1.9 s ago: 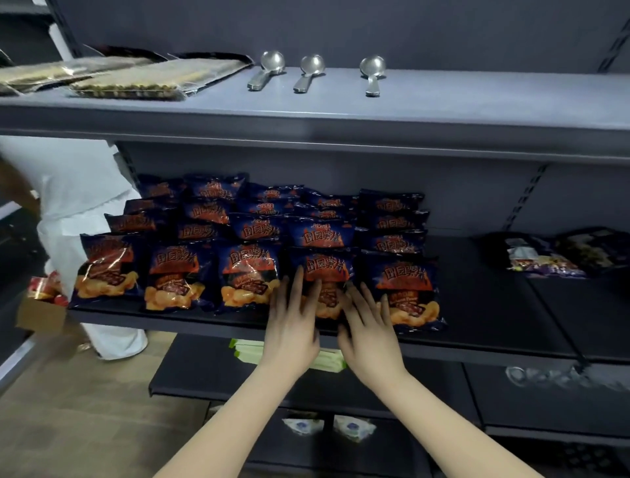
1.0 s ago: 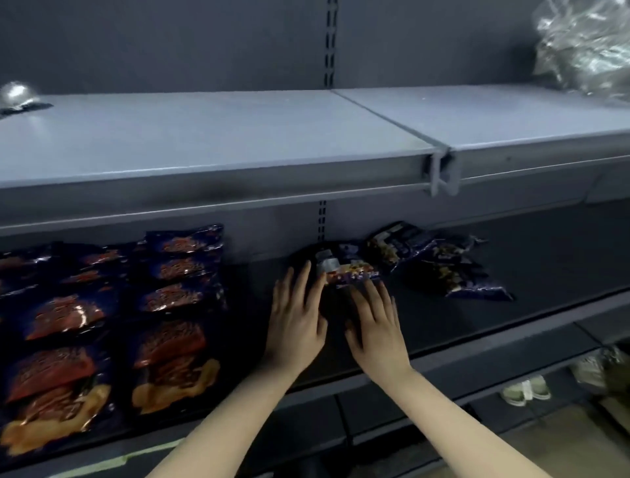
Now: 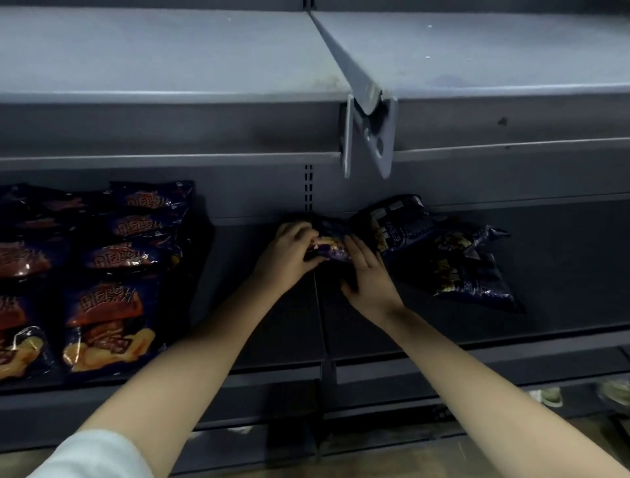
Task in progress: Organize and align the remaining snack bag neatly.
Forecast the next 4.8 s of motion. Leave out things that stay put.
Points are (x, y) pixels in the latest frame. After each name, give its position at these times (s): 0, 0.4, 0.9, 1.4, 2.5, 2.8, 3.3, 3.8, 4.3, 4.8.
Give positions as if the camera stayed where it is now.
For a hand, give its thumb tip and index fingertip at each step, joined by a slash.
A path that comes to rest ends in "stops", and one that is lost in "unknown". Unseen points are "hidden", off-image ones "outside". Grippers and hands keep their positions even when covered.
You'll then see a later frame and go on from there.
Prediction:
blue chip bag: (328, 242) (279, 255) (250, 254) (236, 213) (230, 205) stops
blue chip bag: (472, 279) (472, 279) (472, 279) (472, 279) (472, 279) (480, 278) (488, 281) (368, 252) (237, 220) (231, 266)
left hand: (320, 261)/(313, 237) (263, 202)/(259, 206) (226, 270)/(206, 235) (250, 309)/(248, 282) (437, 290)/(435, 259) (499, 306)/(467, 254) (493, 292)/(481, 260) (359, 226)/(356, 235) (188, 247)/(191, 233) (190, 261)/(195, 216)
right hand: (342, 278)/(348, 234) (292, 273)/(285, 253) (259, 262)/(276, 247) (250, 229)/(262, 209) (492, 258)/(486, 231) (489, 276)/(489, 256) (553, 254)/(519, 266) (402, 241)/(396, 233) (249, 249)/(247, 234) (249, 253)/(258, 225)

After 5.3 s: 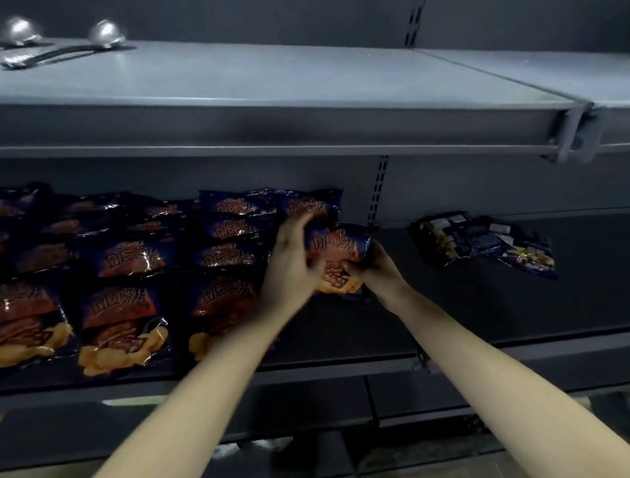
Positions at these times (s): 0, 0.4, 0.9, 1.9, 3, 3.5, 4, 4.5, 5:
blue chip bag: (337, 261) (318, 248) (314, 243) (316, 232) stops
blue chip bag: (527, 253) (527, 253) (527, 253) (527, 253) (527, 245) (557, 252) (556, 229) (449, 293) (334, 266)
left hand: (325, 256)/(310, 211) (342, 311)/(336, 283) (335, 316)/(327, 286) (431, 288)/(439, 267) (524, 272)/(527, 234) (545, 276)/(543, 239) (540, 206)/(527, 227) (441, 249)/(421, 261) (335, 295)/(325, 240)
right hand: (339, 268)/(350, 243) (328, 255)/(338, 227) (339, 256)/(349, 237) (472, 250)/(477, 221) (533, 274)/(542, 246) (571, 269)/(581, 241) (621, 237)/(620, 222) (473, 284)/(442, 261) (337, 266)/(347, 239)

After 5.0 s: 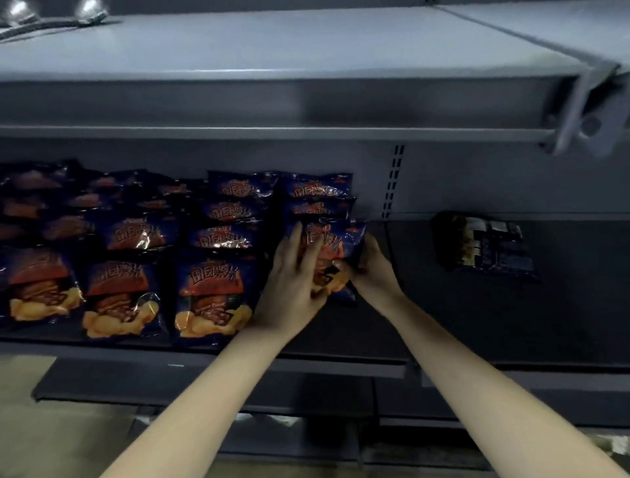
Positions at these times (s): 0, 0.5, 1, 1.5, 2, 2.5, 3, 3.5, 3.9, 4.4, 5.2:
blue chip bag: (328, 258) (310, 251) stops
blue chip bag: (489, 246) (489, 246) (489, 246) (489, 246) (492, 242) (512, 241) (516, 264) (428, 253) (314, 279) (321, 283) (311, 290)
blue chip bag: (215, 299) (215, 299) (215, 299) (215, 299) (215, 299) (215, 299) (215, 299) (215, 299) (215, 299) (215, 299) (189, 304)
left hand: (326, 289)/(318, 231) (319, 304)/(316, 254) (340, 312)/(348, 260) (455, 287)/(461, 248) (506, 279)/(489, 230) (513, 258)/(500, 230) (534, 220)/(500, 221) (394, 250)/(376, 246) (282, 260)/(234, 218) (306, 263)/(272, 204) (257, 327)/(234, 283)
right hand: (332, 258)/(349, 230) (334, 262)/(356, 234) (370, 265)/(384, 242) (498, 267)/(520, 235) (514, 281)/(515, 241) (537, 271)/(535, 235) (564, 275)/(542, 241) (446, 271)/(429, 264) (372, 283)/(337, 262) (322, 309)/(336, 279) (321, 324)/(361, 276)

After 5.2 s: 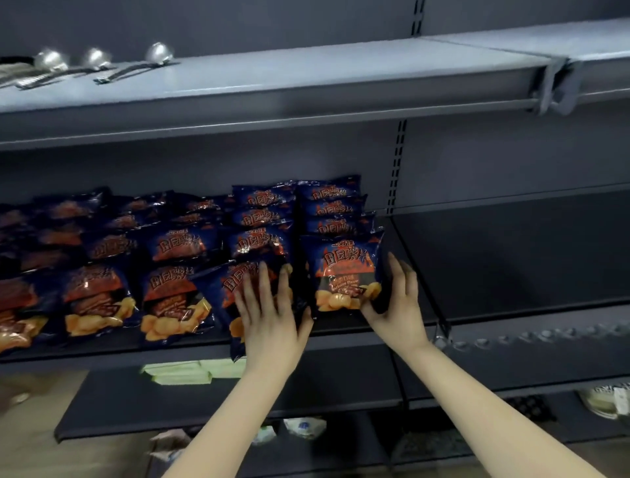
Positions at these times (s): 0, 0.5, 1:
blue chip bag: (241, 296) (260, 283) (263, 281)
left hand: (305, 307)/(279, 273) (296, 310)/(281, 271) (289, 311)/(284, 274)
right hand: (360, 298)/(388, 252) (307, 306)/(297, 272) (308, 294)/(307, 260)

